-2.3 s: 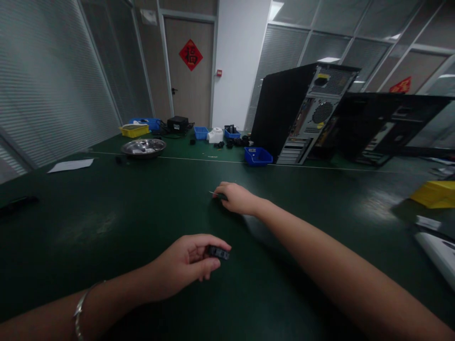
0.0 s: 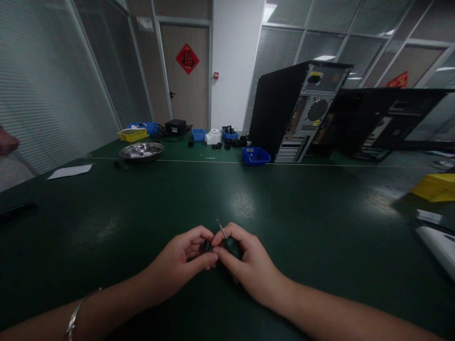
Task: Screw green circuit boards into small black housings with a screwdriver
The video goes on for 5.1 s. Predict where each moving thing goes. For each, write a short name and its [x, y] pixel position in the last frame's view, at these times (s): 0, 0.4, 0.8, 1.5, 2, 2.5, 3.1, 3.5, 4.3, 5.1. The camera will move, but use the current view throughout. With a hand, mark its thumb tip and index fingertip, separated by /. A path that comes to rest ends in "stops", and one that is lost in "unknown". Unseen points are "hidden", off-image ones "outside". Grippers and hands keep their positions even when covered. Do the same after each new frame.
small black housing: [207, 247] [208, 246] [195, 220] [115, 189] [154, 194] [205, 246] [204, 251] [204, 251] [200, 245] [202, 249]
green-handled screwdriver: [229, 242] [230, 239] [229, 242] [227, 252] [224, 251] [224, 244] [224, 242] [226, 245] [227, 249] [228, 251]
left hand: [220, 256]/[220, 249] [216, 250]/[219, 245] [195, 220]/[196, 212] [112, 177]/[114, 176] [154, 190]/[161, 187] [209, 235]/[218, 245] [213, 260]/[222, 253] [209, 261]/[218, 253] [207, 253]/[214, 247] [207, 257]/[213, 251]
right hand: [214, 249]/[213, 246] [211, 251]/[213, 242] [213, 252]/[212, 242] [214, 263]/[208, 258] [211, 260]/[207, 256] [223, 252]/[213, 245] [223, 247]/[210, 231] [224, 250]/[208, 242] [225, 256]/[209, 255] [225, 259]/[209, 259]

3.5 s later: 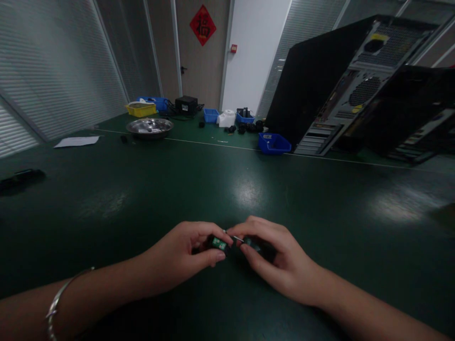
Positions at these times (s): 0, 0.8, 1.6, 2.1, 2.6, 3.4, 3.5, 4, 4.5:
small black housing: [218, 243] [214, 237] [215, 241] [216, 236] [205, 222] [221, 221] [222, 222] [218, 226] [227, 229]
small green circuit board: [219, 243] [215, 236] [217, 240] [220, 235] [228, 220] [230, 225] [231, 225] [232, 228] [229, 233]
green-handled screwdriver: [247, 243] [247, 247] [249, 250] [250, 246] [259, 226] [246, 227] [247, 227] [259, 224] [254, 229]
left hand: [224, 257]/[234, 248] [221, 247]/[228, 240] [222, 251]/[228, 244] [224, 249]/[224, 236] [220, 232]/[222, 218] [227, 234]/[227, 212] [228, 236]/[228, 214] [227, 239]/[217, 223] [231, 246]/[227, 229]
right hand: [244, 248]/[226, 237] [244, 254]/[225, 251] [244, 257]/[226, 256] [247, 252]/[232, 250] [253, 229]/[246, 226] [238, 230]/[232, 229] [239, 229]/[235, 230] [237, 222]/[236, 225] [233, 230]/[233, 231]

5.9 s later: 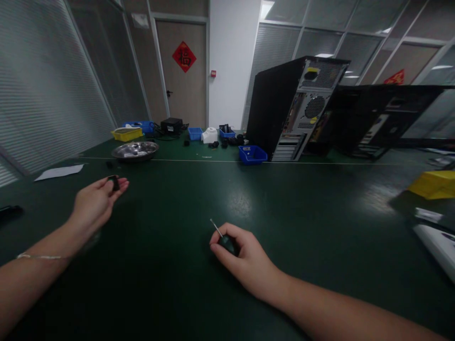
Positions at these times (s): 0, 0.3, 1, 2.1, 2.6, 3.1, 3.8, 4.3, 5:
small black housing: [114, 183] [109, 180] [190, 229] [192, 239] [192, 237] [193, 233] [194, 225] [192, 233] [194, 238]
small green circuit board: hidden hidden [189, 227] [194, 239] [193, 236] hidden hidden [196, 237] [196, 241]
green-handled screwdriver: [225, 241] [223, 243] [220, 239] [220, 247] stops
left hand: [119, 185]/[125, 177] [116, 184]/[119, 177] [194, 233]/[202, 227] [198, 247]/[207, 240] [198, 244]/[206, 237] [199, 239]/[203, 232] [196, 231]/[204, 224] [196, 237]/[200, 237] [199, 239]/[202, 246]
right hand: [214, 247]/[212, 248] [211, 251]/[208, 249] [214, 243]/[203, 232] [213, 252]/[199, 243] [213, 252]/[198, 244] [213, 254]/[198, 244] [215, 250]/[201, 236] [215, 250]/[201, 239] [214, 254]/[200, 244]

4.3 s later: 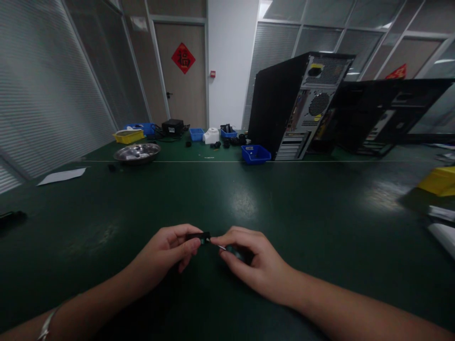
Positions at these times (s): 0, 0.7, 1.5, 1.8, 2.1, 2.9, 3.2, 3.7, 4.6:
small black housing: [199, 237] [202, 242] [203, 241] [202, 241] [197, 233] [202, 234] [201, 239] [202, 241] [205, 265]
small green circuit board: [203, 241] [204, 245] [205, 243] [203, 240] [197, 229] [202, 241] [201, 239] [202, 240] [210, 266]
left hand: [203, 242]/[207, 241] [207, 243]/[210, 250] [207, 244]/[212, 244] [206, 239]/[209, 237] [204, 235]/[204, 233] [199, 237]/[210, 227] [205, 242]/[215, 229] [206, 243]/[217, 239] [213, 272]/[212, 271]
right hand: [223, 255]/[208, 244] [223, 259]/[208, 249] [223, 259]/[208, 249] [223, 260]/[209, 249] [223, 259]/[209, 247] [223, 254]/[210, 244] [223, 253]/[210, 242] [223, 254]/[211, 245] [224, 244]/[215, 232]

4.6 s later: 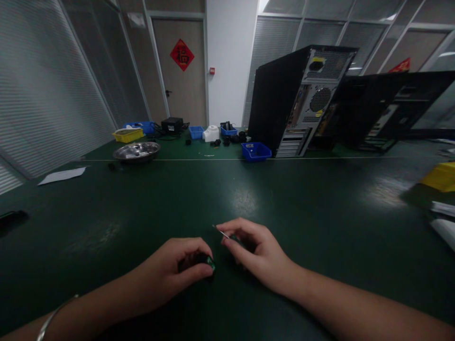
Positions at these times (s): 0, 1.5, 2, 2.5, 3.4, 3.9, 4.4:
small black housing: [206, 262] [193, 226] [197, 234] [206, 258] [209, 251] [208, 263] [207, 260]
green-handled screwdriver: [234, 240] [234, 242] [218, 284] [229, 292] [231, 276] [232, 269] [233, 268]
left hand: [214, 270]/[213, 268] [195, 234]/[198, 231] [200, 241]/[194, 241] [207, 269]/[201, 269] [212, 265]/[217, 251] [217, 275]/[222, 261] [217, 269]/[220, 256]
right hand: [225, 242]/[215, 230] [223, 246]/[214, 232] [218, 286]/[205, 278] [228, 285]/[219, 292] [224, 280]/[209, 279] [217, 285]/[205, 264] [221, 279]/[206, 260]

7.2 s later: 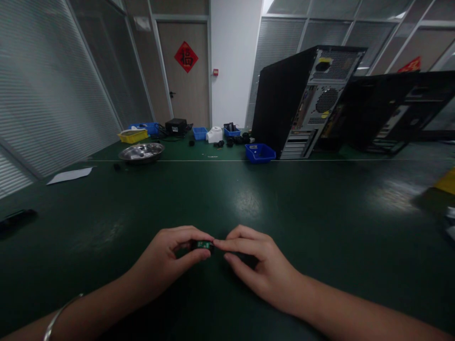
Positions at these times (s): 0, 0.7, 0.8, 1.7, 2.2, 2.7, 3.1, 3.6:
small black housing: [203, 246] [203, 243] [203, 243] [204, 240] [207, 235] [203, 242] stops
left hand: [209, 251]/[217, 244] [212, 250]/[216, 243] [212, 250]/[216, 243] [210, 247]/[210, 234] [207, 244]/[210, 223] [210, 248]/[221, 235] [205, 246]/[218, 236] [204, 244]/[217, 236]
right hand: [228, 257]/[210, 243] [226, 257]/[208, 242] [226, 257]/[208, 242] [229, 254]/[211, 241] [227, 269]/[208, 247] [227, 258]/[213, 247] [228, 256]/[213, 246] [227, 254]/[212, 245]

